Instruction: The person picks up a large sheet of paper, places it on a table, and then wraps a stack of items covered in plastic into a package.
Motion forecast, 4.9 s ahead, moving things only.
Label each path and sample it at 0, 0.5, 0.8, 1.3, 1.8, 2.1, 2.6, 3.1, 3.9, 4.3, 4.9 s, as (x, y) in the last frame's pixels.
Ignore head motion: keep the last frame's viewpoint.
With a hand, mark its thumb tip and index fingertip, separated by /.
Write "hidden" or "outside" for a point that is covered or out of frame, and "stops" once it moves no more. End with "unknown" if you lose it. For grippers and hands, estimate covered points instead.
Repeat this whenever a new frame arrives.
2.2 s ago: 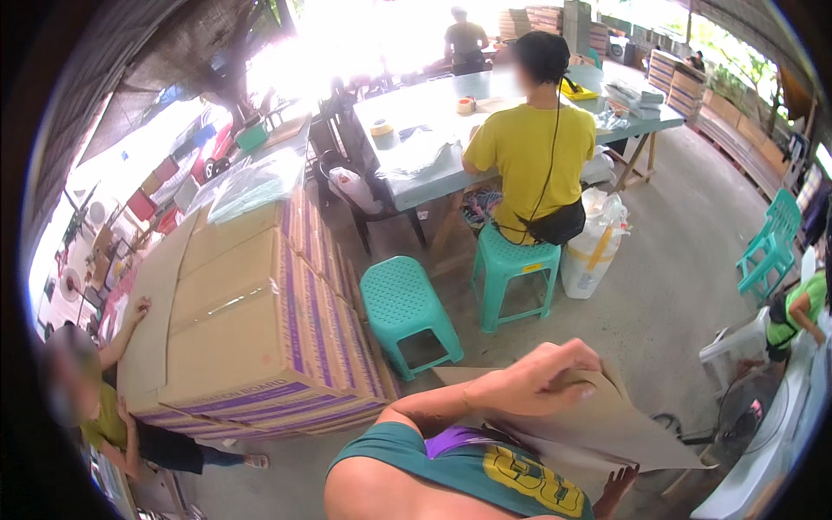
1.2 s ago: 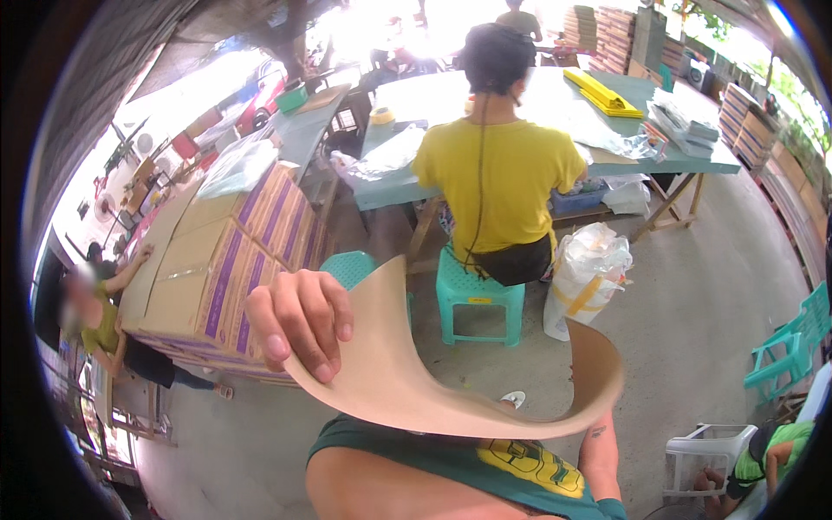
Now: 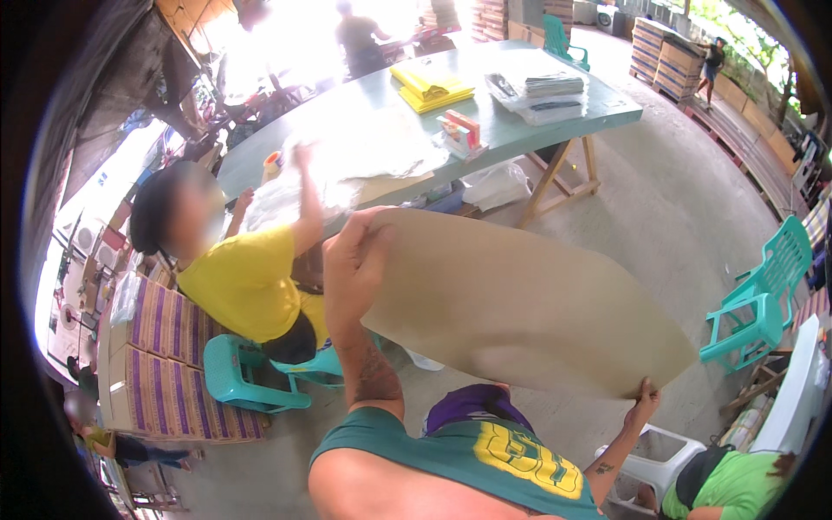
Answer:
large brown paper sheet: (520, 302) (608, 200) (643, 178) (685, 134) (701, 109) (703, 97) (672, 71) (627, 38) (566, 19) (539, 17) (520, 12)
left hand: (384, 233)/(389, 210) (526, 100)/(524, 93) (569, 90)/(566, 84) (647, 87)/(644, 82) (672, 81)/(674, 73) (675, 79)/(677, 72) (652, 63)/(650, 57) (613, 38)/(609, 30) (561, 24)/(554, 18) (538, 27)/(531, 23) (519, 21)/(516, 19)
right hand: (648, 379)/(650, 375) (725, 302)/(726, 302) (737, 263)/(737, 266) (738, 188)/(740, 190) (742, 145)/(746, 151) (739, 133)/(740, 138) (699, 89)/(698, 91) (656, 53)/(654, 54) (580, 22)/(578, 22) (556, 19)/(554, 20) (530, 16)/(530, 17)

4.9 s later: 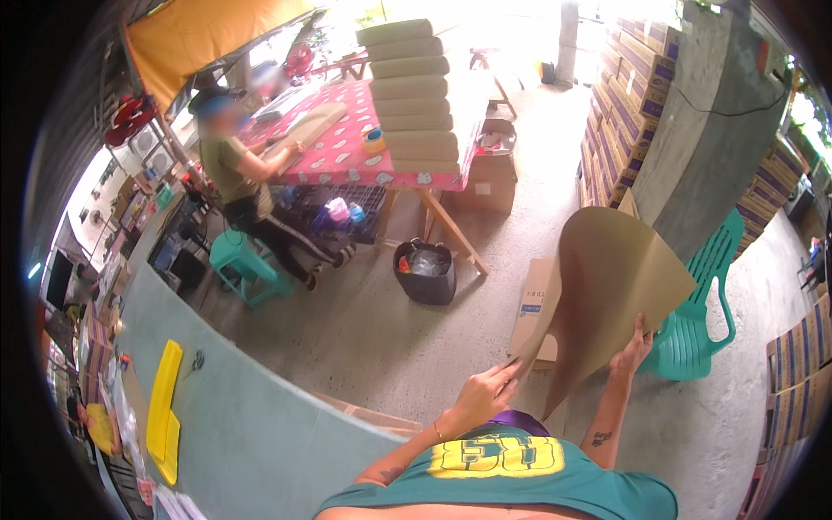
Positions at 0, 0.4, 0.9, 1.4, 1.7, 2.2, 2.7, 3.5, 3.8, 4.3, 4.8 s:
large brown paper sheet: (608, 289) (598, 210) (574, 155) (562, 113) (542, 102) (560, 69) (557, 64) (511, 49) (494, 52) (461, 50) (443, 54)
left hand: (512, 383)/(519, 359) (530, 259)/(531, 240) (520, 187)/(520, 172) (517, 138)/(514, 129) (508, 118)/(503, 114) (533, 87)/(529, 84) (540, 75)/(539, 75) (531, 59)/(525, 55) (516, 57)/(508, 55) (483, 48)/(476, 48) (439, 51)/(443, 56)
right hand: (640, 313)/(642, 306) (638, 221)/(641, 220) (609, 171)/(615, 175) (591, 130)/(594, 132) (573, 109)/(574, 110) (582, 82)/(584, 84) (572, 67)/(575, 70) (527, 53)/(526, 53) (509, 54)/(509, 56) (477, 47)/(476, 48) (448, 41)/(445, 44)

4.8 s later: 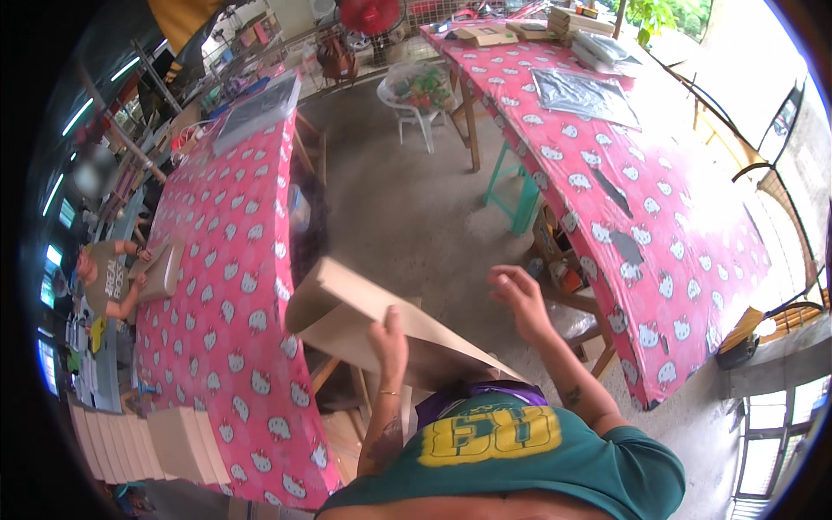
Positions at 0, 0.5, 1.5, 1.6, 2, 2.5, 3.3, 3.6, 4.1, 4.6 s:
large brown paper sheet: (383, 331) (376, 259) (374, 159) (370, 163) (384, 155) (357, 155) (251, 168) (249, 183) (251, 185) (242, 178)
plastic-wrapped black board: (585, 96) (585, 96) (597, 95) (583, 92) (580, 68) (442, 18) (275, 55) (266, 74) (270, 107) (275, 117)
left hand: (394, 306)/(398, 328) (341, 232)/(347, 239) (344, 145)/(345, 155) (345, 146)/(345, 156) (350, 146)/(350, 156) (332, 154)/(336, 162) (253, 170)/(257, 178) (252, 173)/(249, 195) (250, 163)/(244, 191) (227, 160)/(222, 192)
right hand: (502, 277)/(495, 270) (558, 147)/(553, 151) (578, 105)/(572, 106) (577, 101)/(574, 102) (574, 74)/(572, 73) (451, 32)/(450, 31) (263, 74)/(265, 75) (242, 96)/(246, 95) (248, 143)/(249, 150) (309, 90)/(319, 84)

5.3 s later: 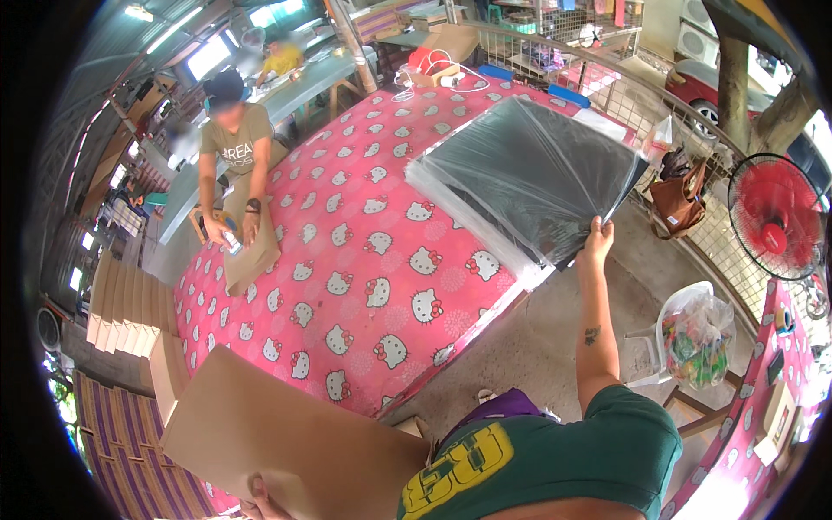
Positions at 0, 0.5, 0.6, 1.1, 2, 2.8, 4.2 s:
large brown paper sheet: (289, 442) (288, 444) (290, 465) outside hidden hidden hidden
plastic-wrapped black board: (533, 175) (527, 179) (512, 186) (483, 229) hidden hidden hidden
left hand: (243, 478)/(232, 479) (263, 488)/(249, 481) (263, 499)/(263, 493) outside unknown
right hand: (598, 216)/(595, 215) (580, 216)/(587, 221) (574, 222)/(591, 222) (387, 337)/(382, 328) outside outside unknown

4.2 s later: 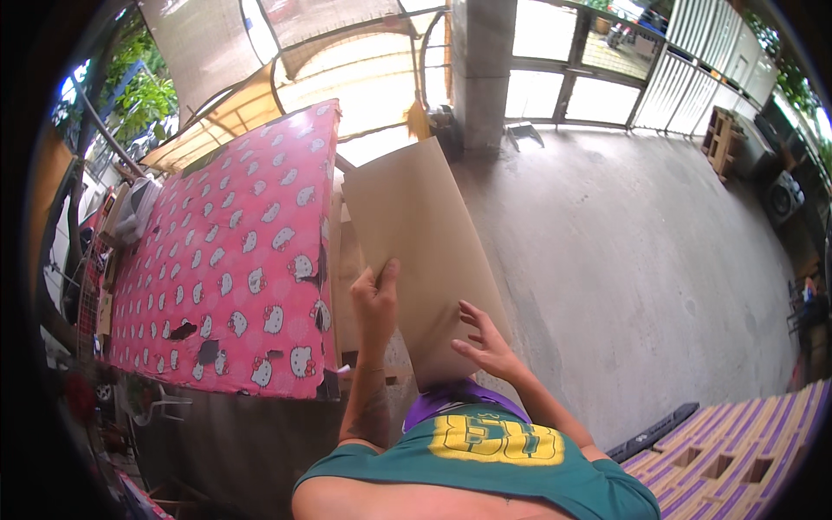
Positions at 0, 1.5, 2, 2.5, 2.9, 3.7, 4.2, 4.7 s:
large brown paper sheet: (422, 253) (360, 56) (348, 34) (308, 39) (270, 54) (222, 127) (233, 158) (231, 151)
left hand: (392, 262)/(398, 265) (338, 76)/(333, 76) (314, 63)/(310, 62) (290, 70)/(284, 72) (267, 85)/(259, 87) (225, 154)/(220, 157) (284, 129)/(292, 131) (292, 127)/(294, 133)
right hand: (454, 344)/(464, 303) (414, 52)/(407, 48) (396, 32)/(394, 31) (344, 30)/(342, 31) (293, 41)/(291, 43) (191, 116)/(187, 119) (185, 155)/(181, 159) (197, 150)/(190, 143)

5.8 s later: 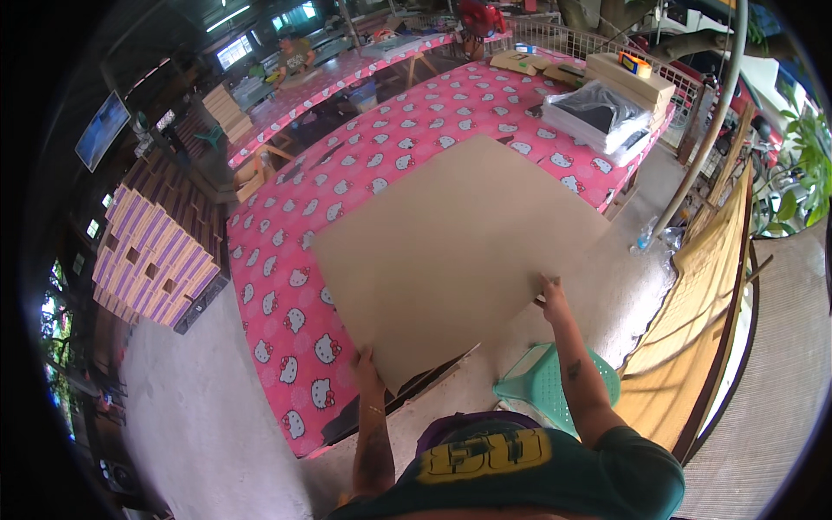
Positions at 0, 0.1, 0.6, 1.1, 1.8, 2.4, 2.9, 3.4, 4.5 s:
large brown paper sheet: (452, 257) (444, 252) (439, 231) (458, 222) (456, 224) (454, 212) (448, 216) (452, 214) (468, 237)
green plastic stool: (553, 383) (553, 383) (563, 385) (568, 385) (561, 313) stops
left hand: (369, 346)/(369, 338) (374, 340)/(373, 332) (386, 315)/(382, 314) (387, 302)/(384, 301) (382, 307)/(371, 301) (385, 295)/(374, 289) (387, 298)/(375, 290) (386, 297)/(379, 292) (401, 341)/(389, 333)
right hand: (541, 273)/(544, 270) (536, 275)/(540, 272) (580, 400)/(592, 406) (573, 421)/(574, 420) (558, 365)/(562, 371) (569, 369)/(567, 371) (572, 358)/(569, 359) (581, 285)/(576, 283) (596, 218)/(589, 221)

